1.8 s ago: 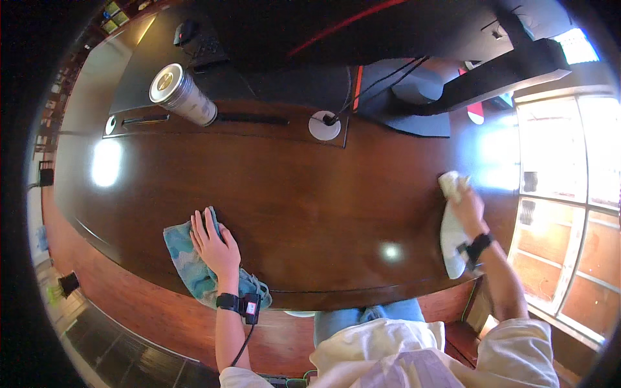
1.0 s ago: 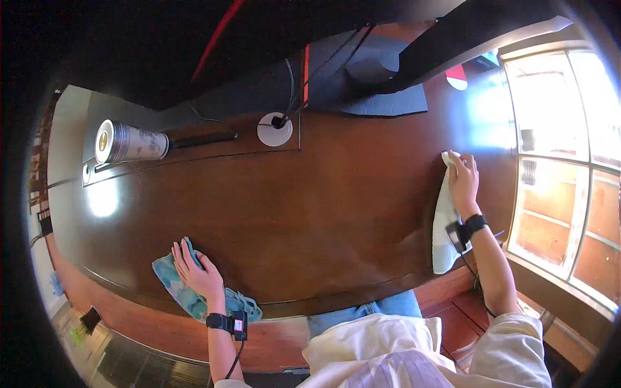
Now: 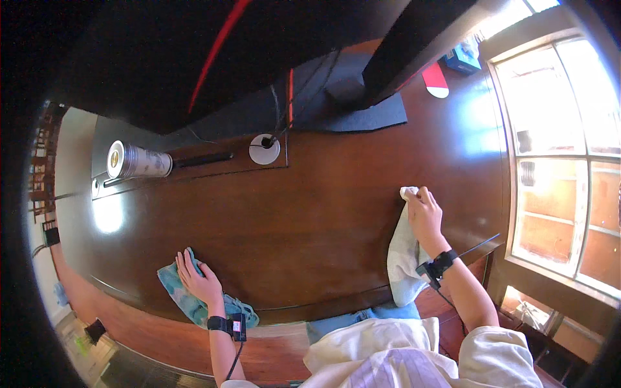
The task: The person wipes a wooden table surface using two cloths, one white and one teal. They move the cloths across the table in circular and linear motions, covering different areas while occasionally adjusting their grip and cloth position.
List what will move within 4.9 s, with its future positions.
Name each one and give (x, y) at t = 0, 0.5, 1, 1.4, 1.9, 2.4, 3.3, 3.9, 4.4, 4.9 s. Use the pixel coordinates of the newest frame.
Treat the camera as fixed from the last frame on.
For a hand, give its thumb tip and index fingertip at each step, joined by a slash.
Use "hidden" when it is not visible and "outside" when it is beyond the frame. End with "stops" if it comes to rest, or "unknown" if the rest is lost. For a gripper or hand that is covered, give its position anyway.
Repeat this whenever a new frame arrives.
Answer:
white cloth: (405, 247) (399, 246) (438, 249) (396, 230) (368, 255) (449, 263) (468, 254) (439, 260) (473, 195) (412, 225)
teal patterned cloth: (199, 293) (196, 294) (196, 298) (197, 294) (195, 295) (193, 292) (231, 273) (317, 227) (325, 249) (282, 261)
left hand: (196, 264)/(184, 250) (190, 262)/(179, 250) (187, 264)/(176, 251) (191, 264)/(179, 250) (187, 261)/(173, 248) (185, 282)/(170, 271) (235, 260)/(219, 242) (325, 214)/(322, 188) (336, 244)/(326, 221) (285, 249)/(265, 234)
right hand: (414, 197)/(410, 193) (383, 218)/(395, 193) (458, 221)/(468, 198) (384, 207)/(393, 176) (359, 242)/(352, 221) (475, 240)/(485, 228) (488, 231)/(497, 219) (423, 261)/(418, 250) (473, 158)/(476, 142) (384, 212)/(371, 202)

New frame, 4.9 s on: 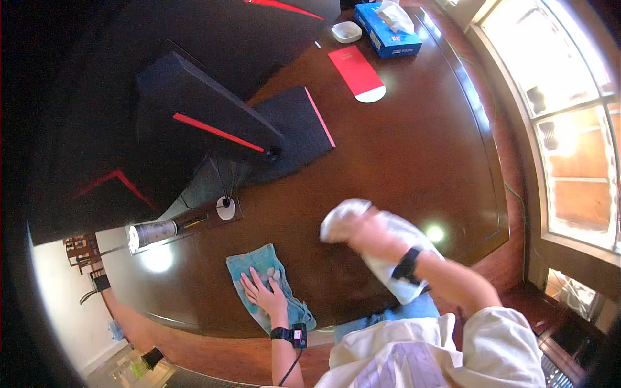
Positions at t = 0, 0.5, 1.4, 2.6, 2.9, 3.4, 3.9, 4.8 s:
white cloth: (383, 244) (411, 210) (447, 195) (449, 171) stops
teal patterned cloth: (267, 289) (266, 288) (321, 210) (347, 180) (342, 186) (346, 182) (343, 190) (345, 187)
left hand: (270, 279)/(250, 269) (273, 282)/(253, 271) (360, 196)/(358, 174) (377, 164)/(392, 151) (372, 168)/(382, 153) (375, 157)/(380, 144) (374, 170)/(382, 158) (379, 158)/(378, 145)
right hand: (351, 236)/(333, 229) (394, 178)/(384, 162) (449, 153)/(444, 129) (448, 125)/(441, 105) stops

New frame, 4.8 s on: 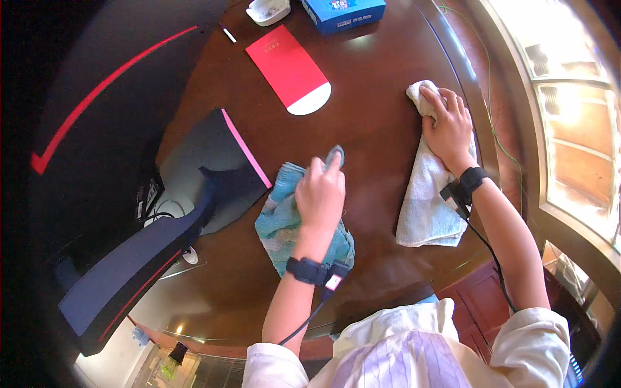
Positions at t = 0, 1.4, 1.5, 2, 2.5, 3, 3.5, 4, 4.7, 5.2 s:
white cloth: (433, 177) (433, 176) (432, 178) (431, 178) (430, 177) (428, 179) (362, 262) (447, 244) (352, 258) (359, 226)
teal patterned cloth: (302, 218) (301, 221) (299, 220) (300, 213) (302, 222) (281, 258) (276, 292) (264, 315) (251, 320) (250, 321)
left hand: (339, 173)/(337, 155) (325, 182)/(330, 167) (314, 178)/(319, 162) (335, 169)/(338, 150) (342, 184)/(344, 170) (275, 234)/(275, 218) (257, 273)/(251, 261) (222, 306)/(214, 301) (214, 303)/(208, 296) (215, 303)/(208, 297)
right hand: (431, 115)/(423, 88) (429, 115)/(423, 89) (429, 115)/(423, 89) (433, 114)/(425, 89) (432, 114)/(424, 88) (423, 113)/(420, 86) (325, 258)/(298, 247) (470, 190)/(487, 172) (337, 216)/(315, 204) (338, 169)/(318, 148)

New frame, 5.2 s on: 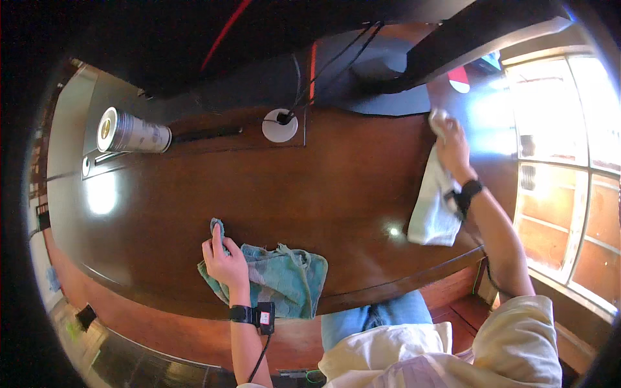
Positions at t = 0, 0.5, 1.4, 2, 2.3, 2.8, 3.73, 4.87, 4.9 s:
white cloth: (436, 189) (411, 185) (335, 257) (413, 249) (332, 284) (441, 230) (418, 234) (465, 250) (471, 251)
teal patterned cloth: (272, 277) (269, 276) (260, 277) (238, 285) (236, 285) (237, 287) (237, 287) (352, 209) (368, 202)
left hand: (221, 238)/(218, 224) (223, 236)/(220, 222) (223, 234)/(221, 221) (198, 236)/(197, 222) (197, 237)/(197, 222) (196, 238)/(196, 224) (195, 242)/(193, 228) (367, 184)/(377, 167) (384, 178)/(394, 162)
right hand: (439, 138)/(435, 117) (401, 140)/(402, 128) (303, 234)/(294, 212) (429, 211)/(440, 200) (289, 282)/(273, 263) (474, 188)/(476, 170) (423, 191)/(422, 169) (466, 229)/(471, 209) (474, 231)/(479, 212)

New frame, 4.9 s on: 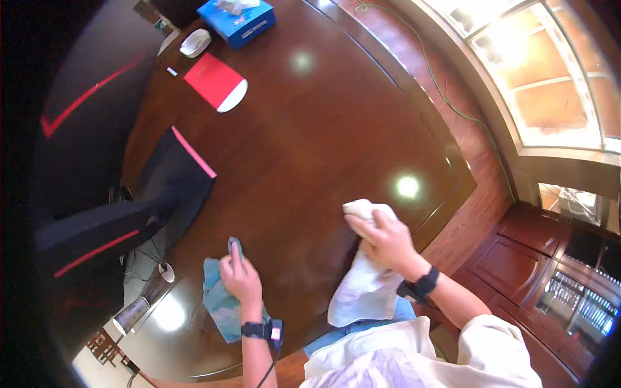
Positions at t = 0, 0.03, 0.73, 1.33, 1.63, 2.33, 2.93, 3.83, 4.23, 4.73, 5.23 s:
white cloth: (367, 270) (378, 265) (463, 209) (366, 211) (232, 301) (267, 311) (215, 326) (244, 328) (247, 332) (268, 320) (267, 315)
teal patterned cloth: (230, 296) (233, 287) (359, 191) (229, 350) (223, 368) (212, 370) (194, 369) (172, 366) (171, 358) (203, 324) (184, 365)
left hand: (240, 260)/(233, 246) (246, 247)/(240, 232) (414, 169)/(426, 146) (231, 336)/(212, 333) (222, 359)/(209, 361) (214, 362)/(202, 363) (193, 358)/(180, 357) (169, 353)/(158, 354) (173, 345)/(160, 342) (223, 323)/(212, 312) (183, 358)/(172, 355)
right hand: (366, 236)/(347, 218) (383, 229)/(365, 210) (479, 180)/(495, 152) (335, 170)/(319, 154) (199, 296)/(185, 292) (245, 274)/(226, 259) (204, 320)/(185, 311) (228, 307)/(221, 295) (231, 310)/(224, 296) (264, 292)/(261, 276) (256, 277)/(254, 261)

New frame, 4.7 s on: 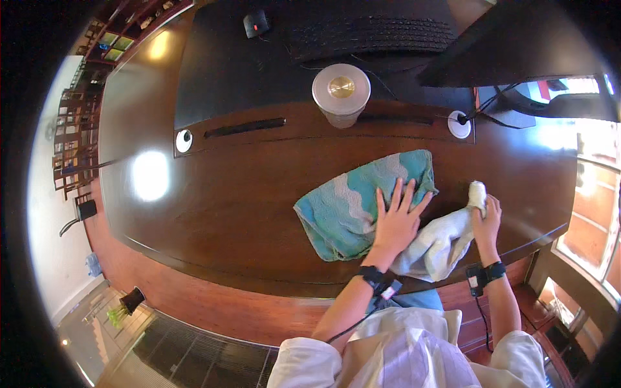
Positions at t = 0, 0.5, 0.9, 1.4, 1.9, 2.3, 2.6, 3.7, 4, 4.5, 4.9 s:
white cloth: (439, 241) (445, 234) (320, 243) (337, 272) (368, 274) (362, 266) (346, 233) (340, 229) (341, 228) (318, 200) (236, 181)
teal patterned cloth: (364, 204) (217, 248) (203, 237) (196, 230) (161, 100) (164, 152) (118, 163) (231, 152) (210, 151) (157, 210) (155, 209)
left hand: (417, 216)/(430, 195) (223, 236)/(207, 223) (214, 228)/(200, 213) (210, 224)/(199, 205) (152, 129)/(144, 108) (133, 175)/(128, 164) (104, 156)/(100, 159) (286, 146)/(284, 126) (235, 145)/(233, 126) (173, 206)/(160, 188) (174, 207)/(162, 188)
right hand: (478, 209)/(485, 195) (488, 193)/(498, 181) (297, 229)/(286, 210) (331, 271)/(319, 247) (369, 260)/(378, 239) (356, 248)/(366, 225) (329, 209)/(334, 184) (326, 203)/(330, 178) (324, 204)/(329, 178) (314, 162)/(328, 140) (214, 162)/(212, 146)

